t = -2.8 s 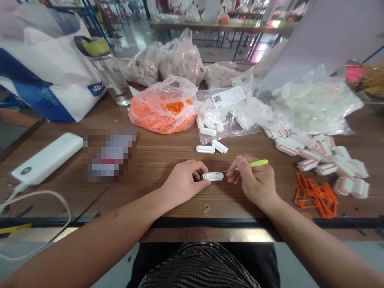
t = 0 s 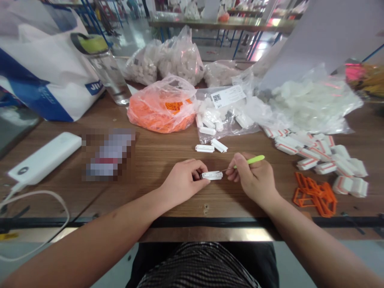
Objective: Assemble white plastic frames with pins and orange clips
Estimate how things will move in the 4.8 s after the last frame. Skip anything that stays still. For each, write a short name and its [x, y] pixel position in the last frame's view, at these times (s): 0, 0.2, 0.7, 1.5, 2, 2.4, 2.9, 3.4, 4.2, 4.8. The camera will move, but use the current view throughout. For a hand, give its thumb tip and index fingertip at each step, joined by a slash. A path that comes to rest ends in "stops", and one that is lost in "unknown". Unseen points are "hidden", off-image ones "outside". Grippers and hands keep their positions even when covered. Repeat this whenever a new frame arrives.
green-handled pick tool: [247, 162] [244, 168] [248, 166] [251, 166] [243, 179] [253, 163] [249, 163] [256, 163] [247, 167] [251, 165]
right hand: [234, 152]/[231, 170] [230, 160]/[228, 175] [235, 157]/[228, 173] [237, 157]/[231, 172] [227, 172]/[229, 185] [240, 154]/[233, 170] [236, 153]/[231, 170] [242, 153]/[234, 170] [233, 159]/[230, 175] [238, 156]/[232, 172]

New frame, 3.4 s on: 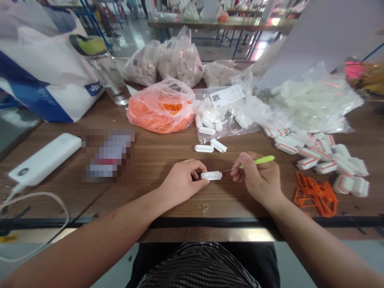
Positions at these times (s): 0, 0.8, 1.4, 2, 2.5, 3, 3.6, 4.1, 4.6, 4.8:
green-handled pick tool: [254, 162] [245, 167] [250, 165] [249, 164] [244, 167] [251, 162] [246, 163] [250, 161] [245, 159] [245, 163]
right hand: [240, 153]/[233, 170] [232, 159]/[228, 175] [236, 156]/[231, 172] [236, 155]/[231, 172] [231, 160]/[228, 176] [239, 153]/[232, 170] [233, 154]/[230, 172] [237, 151]/[233, 170] [233, 151]/[230, 169] [233, 155]/[229, 171]

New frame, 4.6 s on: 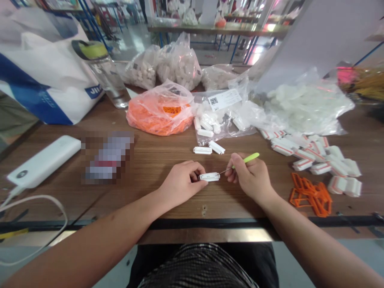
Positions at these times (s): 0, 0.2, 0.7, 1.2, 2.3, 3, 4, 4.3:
right hand: [231, 153]/[229, 170] [231, 156]/[227, 173] [233, 154]/[230, 171] [230, 156]/[228, 173] [233, 152]/[231, 169] [228, 161]/[228, 177] [235, 153]/[231, 171] [233, 154]/[230, 172]

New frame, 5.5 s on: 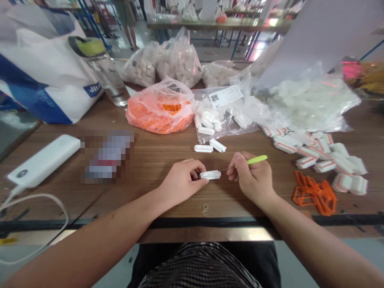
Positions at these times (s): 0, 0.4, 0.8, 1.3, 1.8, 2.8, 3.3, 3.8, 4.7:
green-handled pick tool: [248, 162] [246, 164] [246, 160] [249, 159] [243, 159] [264, 147] [236, 157] stops
orange rectangular clip: hidden hidden hidden hidden hidden hidden hidden [300, 177] [279, 164]
left hand: [205, 180]/[205, 176] [205, 180]/[205, 176] [206, 180]/[205, 176] [205, 180]/[205, 177] [205, 180]/[205, 176] [215, 186]/[212, 167] [211, 175]/[211, 166] [217, 170]/[215, 169] [214, 170]/[215, 166]
right hand: [236, 153]/[231, 170] [233, 154]/[230, 171] [234, 151]/[230, 168] [236, 149]/[231, 168] [231, 149]/[228, 166] [246, 143]/[244, 153] [255, 156]/[244, 142] [298, 173]/[306, 182] [282, 156]/[281, 158]

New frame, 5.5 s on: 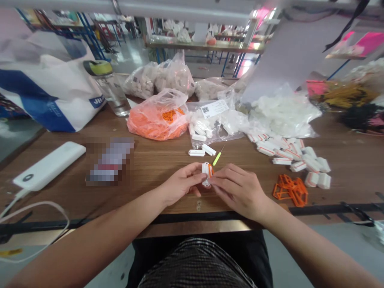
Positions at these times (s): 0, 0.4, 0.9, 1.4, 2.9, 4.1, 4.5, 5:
left hand: [210, 175]/[213, 169] [210, 177]/[212, 170] [210, 178]/[212, 170] [212, 179]/[212, 170] [206, 170]/[204, 159] [206, 171]/[207, 160] stops
right hand: [216, 185]/[208, 185] [215, 185]/[203, 181] [210, 180]/[209, 165] [213, 176]/[211, 163] [210, 179]/[205, 175] [214, 180]/[209, 181] [214, 180]/[209, 181] [212, 178]/[212, 179]

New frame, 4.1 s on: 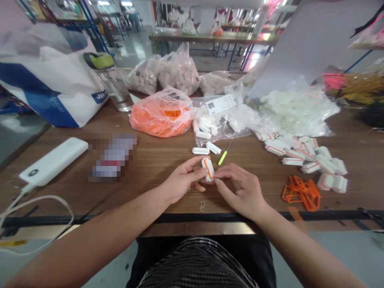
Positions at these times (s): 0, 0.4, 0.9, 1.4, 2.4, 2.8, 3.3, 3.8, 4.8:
white plastic frame: [208, 169] [209, 169] [208, 171] [209, 171] [211, 170] [209, 169] [210, 173] [213, 178] [214, 181]
orange rectangular clip: [208, 169] [209, 169] [208, 171] [209, 171] [210, 170] [208, 169] [210, 173] [213, 178] [213, 181]
left hand: [210, 171]/[211, 158] [211, 173]/[211, 157] [211, 177]/[213, 159] [211, 178]/[216, 159] [211, 180]/[218, 159] [214, 180]/[214, 157] [214, 186]/[217, 162] [214, 192]/[222, 164] [214, 180]/[222, 167]
right hand: [219, 180]/[213, 181] [219, 180]/[213, 181] [216, 177]/[216, 179] [216, 177]/[218, 178] [217, 176]/[216, 177] [216, 176]/[216, 176] [215, 177]/[213, 176] [219, 168]/[220, 182] [216, 173]/[218, 180]

